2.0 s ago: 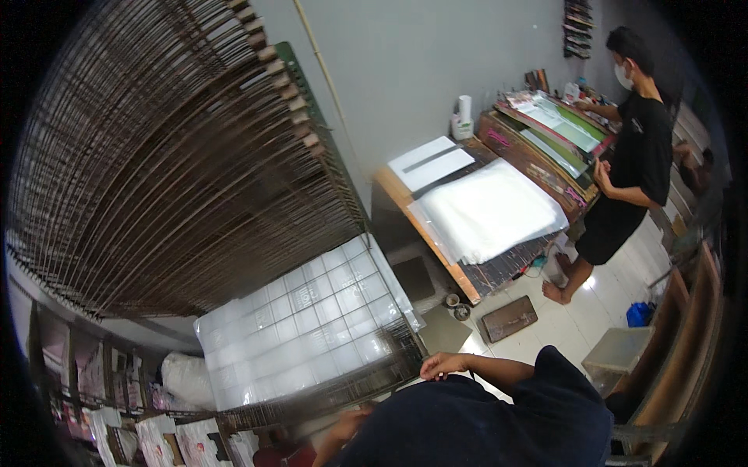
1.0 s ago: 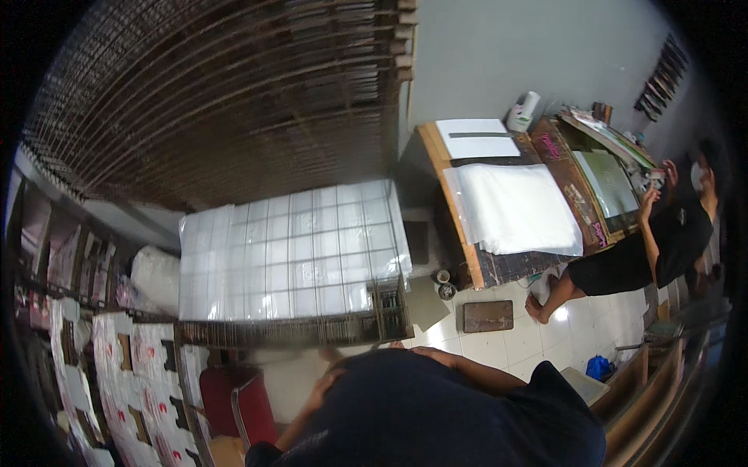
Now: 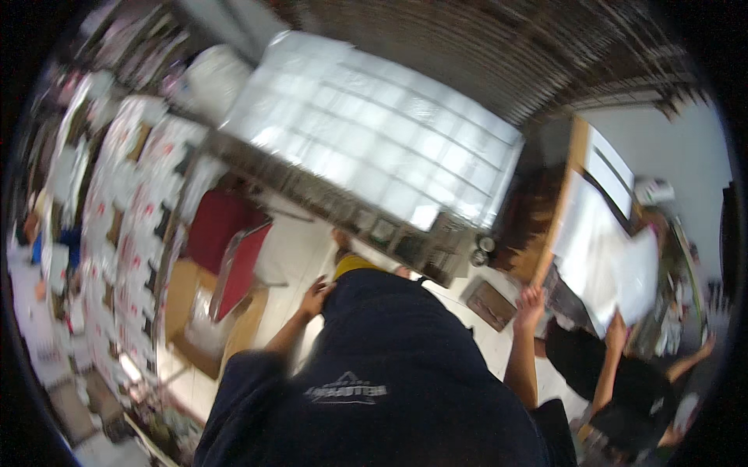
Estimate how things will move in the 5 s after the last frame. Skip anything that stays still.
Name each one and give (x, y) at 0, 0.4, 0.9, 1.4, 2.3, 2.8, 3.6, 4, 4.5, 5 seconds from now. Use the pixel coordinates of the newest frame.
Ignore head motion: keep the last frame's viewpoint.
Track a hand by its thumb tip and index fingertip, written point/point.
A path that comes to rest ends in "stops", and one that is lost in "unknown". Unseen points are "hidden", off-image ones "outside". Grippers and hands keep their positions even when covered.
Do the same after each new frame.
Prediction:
translucent plastic bag with white logo: (631, 274) (631, 274) (629, 263) (673, 294) (398, 144) (270, 54) (331, 76) stops
left hand: (334, 288)/(325, 279) (318, 264)/(312, 259) (321, 252)/(313, 242) (449, 225)/(443, 231) (380, 142)/(381, 139) (257, 87)/(262, 82) (262, 163)/(260, 159) (264, 174)/(263, 170) (264, 174)/(265, 169) (263, 182)/(263, 176)
right hand: (538, 291)/(532, 286) (548, 300)/(543, 289) (563, 270)/(554, 271) (605, 305)/(609, 312) (535, 196)/(535, 176) (405, 95)/(409, 84) (406, 122)/(420, 115) (408, 120)/(420, 114) (408, 119)/(420, 111) (403, 115)/(417, 107)

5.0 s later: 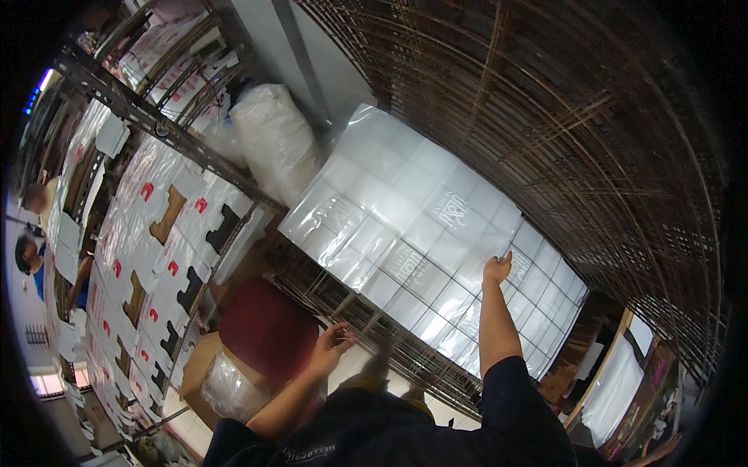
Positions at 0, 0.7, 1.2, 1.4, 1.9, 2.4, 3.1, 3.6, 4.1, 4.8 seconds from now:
left hand: (353, 341)/(348, 325) (335, 399)/(335, 391) (415, 393)/(417, 385) (435, 403)/(437, 394) (423, 411)/(426, 403) (399, 420)/(402, 413) (375, 433)/(378, 426) (424, 454)/(430, 448) outside/(491, 451) outside/(500, 454)
right hand: (496, 261)/(510, 252) (442, 466)/(446, 460) outside outside outside outside outside outside outside outside

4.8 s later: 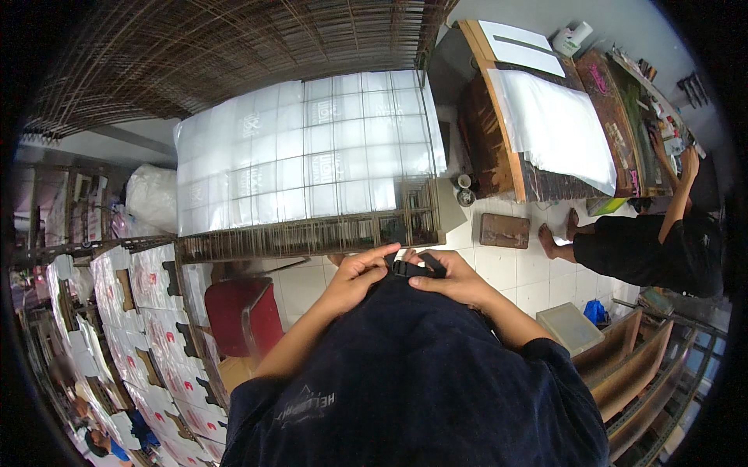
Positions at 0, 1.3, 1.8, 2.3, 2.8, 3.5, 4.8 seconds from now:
left hand: (387, 275)/(394, 247) (353, 290)/(343, 292) (336, 325)/(336, 318) (322, 342)/(320, 335) (325, 356)/(321, 347) (364, 308)/(368, 298) (362, 303)/(367, 297)
right hand: (414, 283)/(410, 268) (370, 287)/(374, 276) (374, 297)/(381, 290) (364, 308)/(372, 303) (370, 314)/(379, 307) (395, 294)/(385, 290) (446, 286)/(430, 276)

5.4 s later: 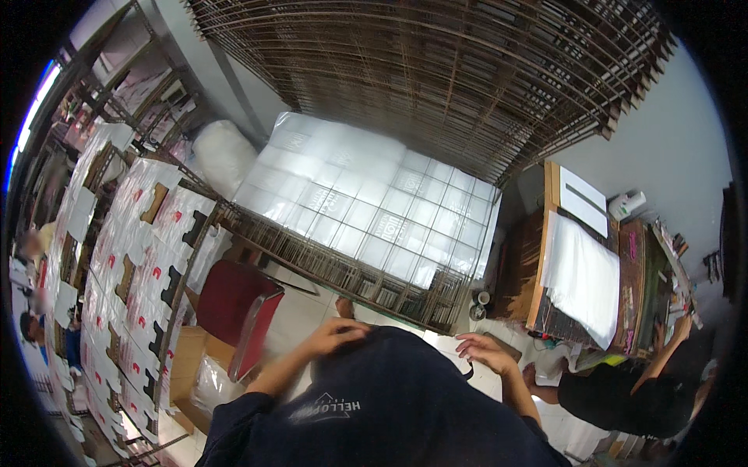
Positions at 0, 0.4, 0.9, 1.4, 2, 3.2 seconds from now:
left hand: (358, 333)/(363, 333) (314, 308)/(307, 292) (345, 315)/(342, 304) (303, 285)/(303, 279) (282, 281)/(284, 278) (353, 323)/(345, 312)
right hand: (466, 354)/(460, 340) (494, 326)/(496, 322) (469, 348)/(473, 341) (424, 349)/(432, 345) (416, 369)/(425, 365) (555, 299)/(565, 294)

